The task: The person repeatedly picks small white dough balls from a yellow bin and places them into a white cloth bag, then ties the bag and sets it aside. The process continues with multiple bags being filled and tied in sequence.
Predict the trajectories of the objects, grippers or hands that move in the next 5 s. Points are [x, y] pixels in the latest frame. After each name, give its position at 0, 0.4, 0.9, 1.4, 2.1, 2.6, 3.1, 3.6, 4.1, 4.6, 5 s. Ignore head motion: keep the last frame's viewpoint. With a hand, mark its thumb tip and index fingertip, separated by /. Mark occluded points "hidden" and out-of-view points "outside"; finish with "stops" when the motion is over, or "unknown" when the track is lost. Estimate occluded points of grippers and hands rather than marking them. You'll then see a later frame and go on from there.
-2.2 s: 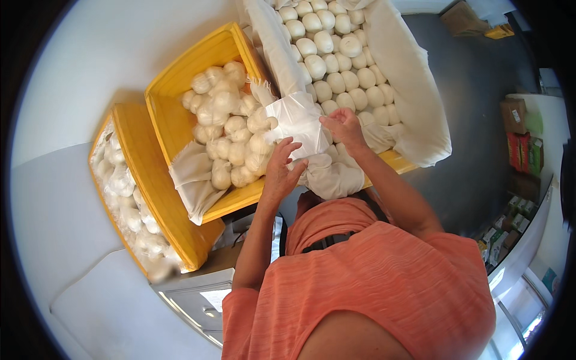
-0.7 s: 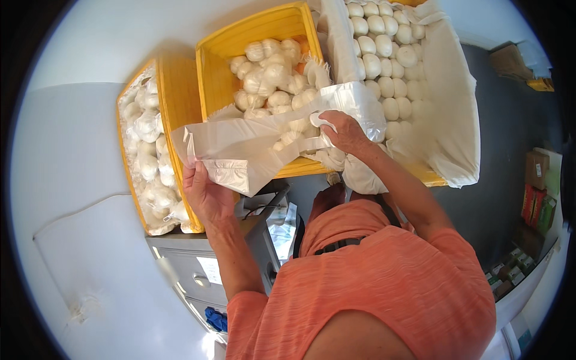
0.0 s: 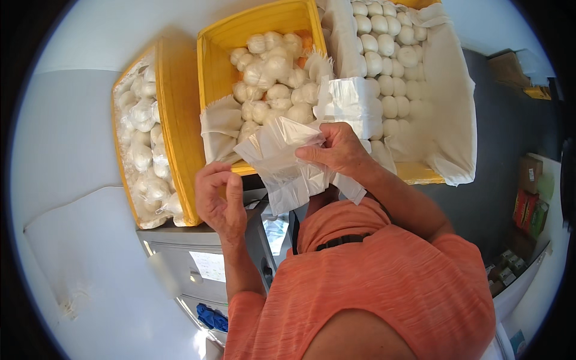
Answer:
thin clear plastic bag: [286, 162] [345, 130] [347, 134] [334, 138] [328, 130] [350, 104] [355, 104] [322, 126] [324, 140] [279, 44] [299, 38]
pair of white dough buns: [408, 57] [408, 57] [408, 57] [401, 58] [410, 47] [365, 88] [362, 99] [325, 125] [300, 82] [274, 43] [299, 38]
left hand: [242, 176]/[233, 170] [338, 126]/[331, 127] [350, 87]/[349, 73] [339, 90]/[336, 79] [323, 65]/[322, 64] [356, 69]/[355, 66] [338, 77]/[341, 89] [312, 103]/[318, 99] [312, 138]/[323, 118] [291, 107]/[272, 68] [298, 135]/[298, 120]
right hand: [299, 154]/[307, 153] [396, 97]/[398, 97] [401, 87]/[401, 86] [398, 60]/[410, 65] [422, 45]/[412, 45] [384, 85]/[388, 82] [395, 107]/[402, 98] [340, 98]/[336, 81] [331, 141]/[315, 110] [330, 72]/[319, 34] [369, 110]/[363, 113]

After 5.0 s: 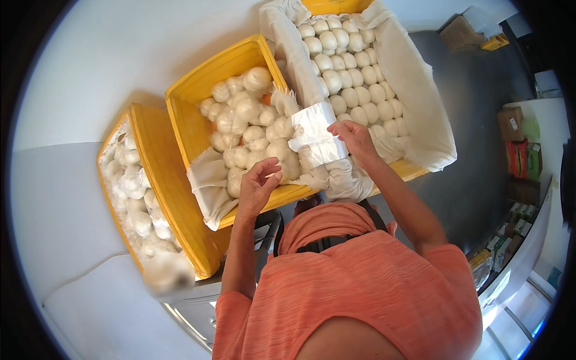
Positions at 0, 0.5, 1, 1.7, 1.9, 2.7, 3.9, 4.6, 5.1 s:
thin clear plastic bag: [317, 133] [320, 134] [307, 124] [242, 158] [255, 149] [334, 115] [318, 150] [318, 134] [314, 145]
pair of white dough buns: [328, 74] [328, 74] [328, 74] [328, 74] [328, 74] [328, 74] [341, 99] [335, 137] [328, 141]
left hand: [279, 174]/[276, 160] [290, 175]/[290, 165] [301, 140]/[298, 133] [224, 160]/[215, 156] [239, 157]/[227, 154] [332, 110]/[320, 93] [295, 135]/[295, 126] [319, 115]/[316, 116] [282, 141]/[286, 150]
right hand: [336, 132]/[332, 136] [344, 127]/[347, 124] [321, 127]/[316, 118] [265, 148]/[255, 154] [280, 148]/[275, 148] [345, 89]/[352, 89] [350, 100]/[338, 99] [356, 133]/[340, 112] [370, 137]/[372, 135]

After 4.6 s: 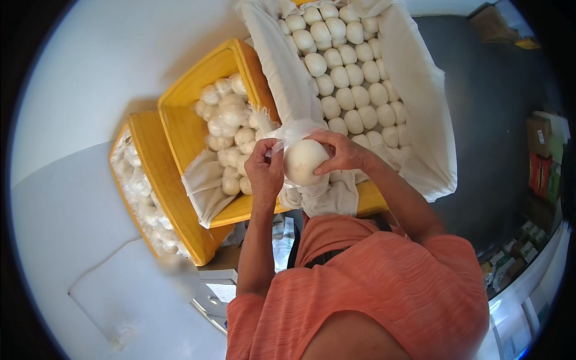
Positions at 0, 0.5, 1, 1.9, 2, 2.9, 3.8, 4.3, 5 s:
thin clear plastic bag: [299, 148] [295, 156] [287, 162] [254, 168] [228, 151] [213, 158] stops
pair of white dough buns: [306, 162] [298, 165] [277, 167] [248, 171] [221, 151] [213, 159] stops
thin clear plastic bag: hidden hidden hidden hidden [269, 180] [282, 159] [212, 196] [187, 247] [250, 175]
left hand: [281, 147]/[279, 148] [234, 186]/[240, 192] [242, 216]/[248, 212] [203, 217]/[193, 210] [203, 221]/[191, 212] [299, 194]/[284, 158] [182, 211]/[180, 205] [168, 267]/[165, 248] [252, 183]/[248, 181]
right hand: [317, 171]/[306, 142] [329, 181]/[329, 182] [241, 230]/[236, 197] [234, 186]/[231, 169] [257, 150]/[255, 137] [294, 170]/[300, 168] [286, 175]/[276, 160] [192, 235]/[196, 238] [255, 191]/[262, 185]

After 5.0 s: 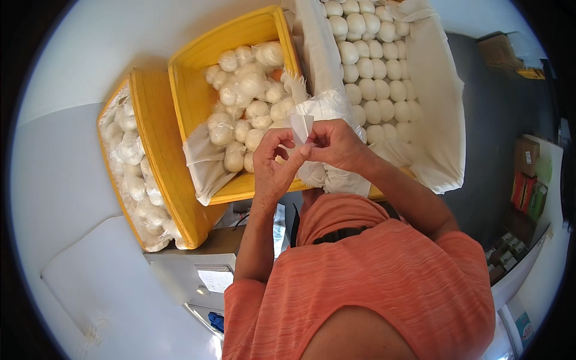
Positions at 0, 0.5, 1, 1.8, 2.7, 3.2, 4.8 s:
thin clear plastic bag: [303, 133] [339, 110] [349, 98] [324, 138] [296, 122] [301, 123] [283, 181]
pair of white dough buns: [348, 52] [348, 52] [348, 52] [348, 52] [339, 58] [372, 118] [274, 173]
large white cloth bin liner: [438, 94] [438, 94] [438, 94] [435, 76] [436, 93] stops
left hand: [297, 145]/[292, 143] [342, 114]/[334, 115] [348, 108]/[340, 81] [305, 124]/[305, 116] [271, 108]/[268, 105] [285, 94]/[281, 96] [265, 210]/[256, 173]
right hand: [301, 155]/[308, 150] [345, 123]/[352, 125] [365, 88]/[372, 87] [287, 66]/[286, 61] [349, 58]/[352, 53] [404, 104]/[369, 79] [291, 210]/[271, 184]

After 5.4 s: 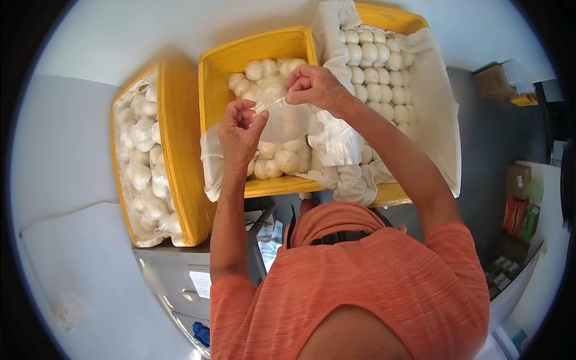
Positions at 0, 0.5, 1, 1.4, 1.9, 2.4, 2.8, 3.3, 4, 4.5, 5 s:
thin clear plastic bag: [284, 121] [282, 85] stops
pair of white dough buns: [284, 122] [282, 85] stops
thin clear plastic bag: hidden [334, 137] [334, 137] [335, 142] [342, 137] [300, 139] [231, 147] [260, 152] [369, 108] [362, 118] [362, 113]
left hand: [268, 118]/[256, 101] [294, 162]/[293, 154] [311, 168]/[311, 163] [332, 151]/[326, 138] [346, 140]/[339, 138] [289, 127]/[291, 131] [186, 147]/[192, 146] [228, 153]/[221, 150] [369, 107]/[367, 86] [347, 105]/[347, 99] [341, 104]/[337, 101]
right hand: [291, 102]/[288, 88] [405, 308]/[393, 311] [360, 137]/[363, 134] [344, 142]/[347, 141] [349, 137]/[352, 143] [357, 136]/[356, 122] [307, 139]/[304, 137] [294, 154]/[295, 152] [372, 99]/[382, 101] [365, 62]/[377, 51] [371, 58]/[374, 54]

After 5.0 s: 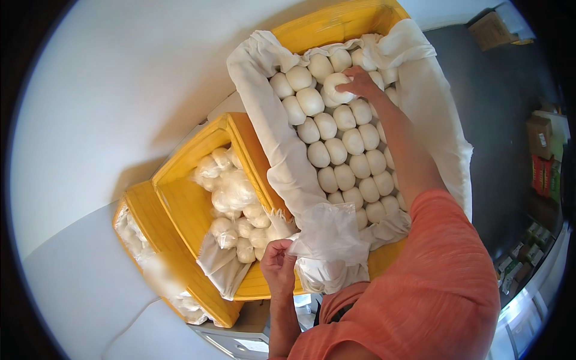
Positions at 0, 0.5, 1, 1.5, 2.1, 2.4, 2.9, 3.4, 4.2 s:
thin clear plastic bag: [328, 234] [312, 227] [315, 254] [286, 291] [278, 318] [281, 314] [284, 302] [238, 296] [234, 275]
pair of white dough buns: [339, 87] [345, 147] [323, 259] [288, 304] [279, 331] [279, 322] [279, 306] [234, 296] [234, 275]
thin clear plastic bag: [277, 333] [277, 333] [277, 333] [277, 333] [277, 333] [277, 333] [277, 333] [277, 333] [321, 252]
left hand: [295, 248]/[290, 244] [274, 210]/[271, 210] [306, 264]/[302, 263] [247, 291]/[244, 294] [254, 334]/[259, 324] [277, 325]/[278, 315] [273, 319]/[277, 312] [236, 311]/[226, 306] [303, 291]/[298, 279]
right hand: [336, 89]/[340, 75] [347, 150]/[342, 130] [324, 262]/[319, 241] [335, 298]/[324, 294] [277, 329]/[269, 315] [273, 336]/[263, 310] [296, 323]/[279, 302] [250, 305]/[242, 294] [352, 238]/[355, 237]

